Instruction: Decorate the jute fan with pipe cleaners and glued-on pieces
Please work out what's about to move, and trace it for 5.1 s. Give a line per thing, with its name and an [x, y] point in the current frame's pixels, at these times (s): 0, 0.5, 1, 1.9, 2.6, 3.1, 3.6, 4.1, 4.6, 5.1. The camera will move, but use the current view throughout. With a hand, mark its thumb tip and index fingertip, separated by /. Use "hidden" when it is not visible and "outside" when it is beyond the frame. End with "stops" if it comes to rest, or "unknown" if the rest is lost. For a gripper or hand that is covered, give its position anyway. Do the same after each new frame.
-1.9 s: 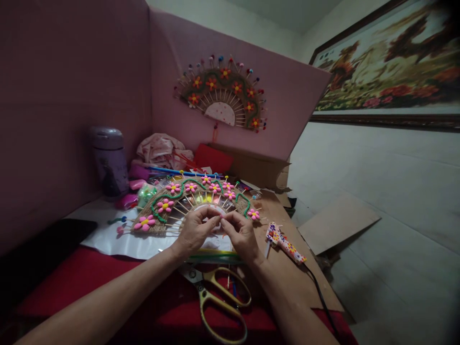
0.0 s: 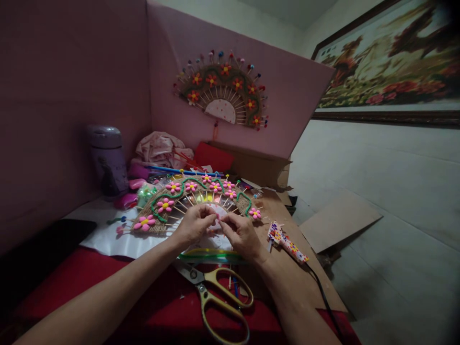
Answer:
left hand: [220, 216]/[216, 219] [225, 220]/[222, 225] [225, 216]/[225, 216] [225, 219]/[223, 222] [227, 218]/[222, 221] [221, 221]/[218, 224] [226, 218]/[223, 222] [226, 219]/[223, 220] [226, 219]/[220, 221] [225, 220]/[219, 228]

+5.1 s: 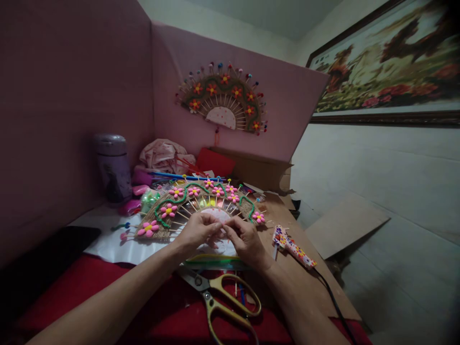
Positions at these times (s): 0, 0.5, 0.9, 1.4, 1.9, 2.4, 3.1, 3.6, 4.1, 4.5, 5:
left hand: [229, 223]/[224, 232] [227, 225]/[223, 231] [226, 224]/[223, 230] [222, 225]/[223, 230] [223, 224]/[224, 227] [228, 222]/[223, 225] [230, 229]/[226, 233] [227, 220]/[227, 221] [228, 221]/[227, 222] [227, 221]/[226, 224] [229, 223]/[225, 227]

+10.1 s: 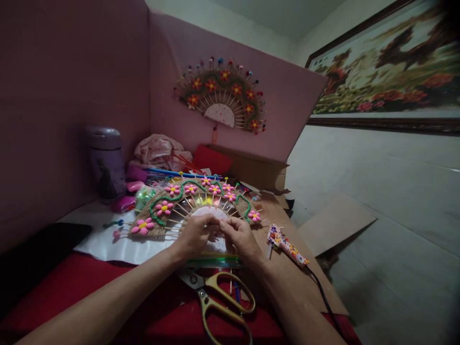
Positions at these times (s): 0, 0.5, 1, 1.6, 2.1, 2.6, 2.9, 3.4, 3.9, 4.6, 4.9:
left hand: [219, 225]/[221, 230] [229, 225]/[224, 229] [228, 223]/[224, 227] [226, 221]/[224, 224] [227, 221]/[224, 226] [226, 222]/[221, 229] [226, 221]/[226, 222] [223, 219]/[221, 224] [221, 223]/[220, 228] stops
right hand: [220, 221]/[223, 231] [227, 218]/[226, 229] [223, 221]/[225, 223] [223, 221]/[224, 224] [222, 221]/[223, 223] [221, 222]/[223, 225] [223, 219]/[225, 222] [222, 221]/[223, 221] [221, 223]/[219, 227] [222, 221]/[221, 223] [222, 224]/[217, 228]

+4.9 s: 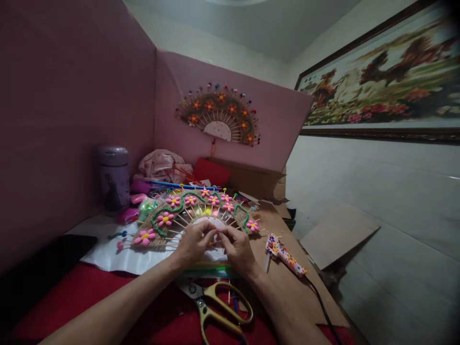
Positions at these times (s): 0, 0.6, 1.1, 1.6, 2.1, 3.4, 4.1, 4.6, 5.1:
left hand: [218, 230]/[217, 236] [216, 234]/[212, 244] [215, 237]/[214, 247] [215, 238]/[214, 247] [223, 230]/[221, 234] [222, 230]/[223, 230] [222, 232]/[220, 237] [224, 234]/[218, 241] [221, 229]/[218, 231]
right hand: [220, 233]/[216, 238] [219, 236]/[217, 243] [218, 238]/[217, 247] [219, 239]/[219, 249] [221, 232]/[219, 242] [222, 230]/[223, 244] [220, 233]/[221, 232] [222, 233]/[222, 236] [257, 227]/[250, 221]

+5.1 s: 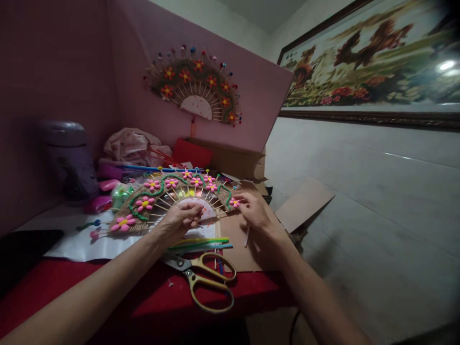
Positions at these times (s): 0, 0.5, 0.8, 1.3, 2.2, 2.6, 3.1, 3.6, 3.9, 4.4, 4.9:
small pink pipe cleaner piece: [202, 207] [204, 208] [205, 211] [210, 219] stops
floral-patterned glue gun: [258, 222] [257, 220] [280, 215] [237, 225] [234, 227] stops
left hand: [204, 209]/[201, 211] [205, 210]/[203, 210] [205, 213]/[204, 212] [209, 217]/[209, 218] [209, 217]/[209, 219] stops
right hand: [238, 205]/[231, 200] [263, 228]/[260, 217] [271, 221]/[270, 219] [232, 237]/[238, 259] [228, 237]/[232, 258] [227, 238]/[233, 258] [229, 236]/[233, 256] [227, 237]/[233, 261] [227, 239]/[231, 258] [225, 240]/[225, 251] [227, 240]/[227, 250]

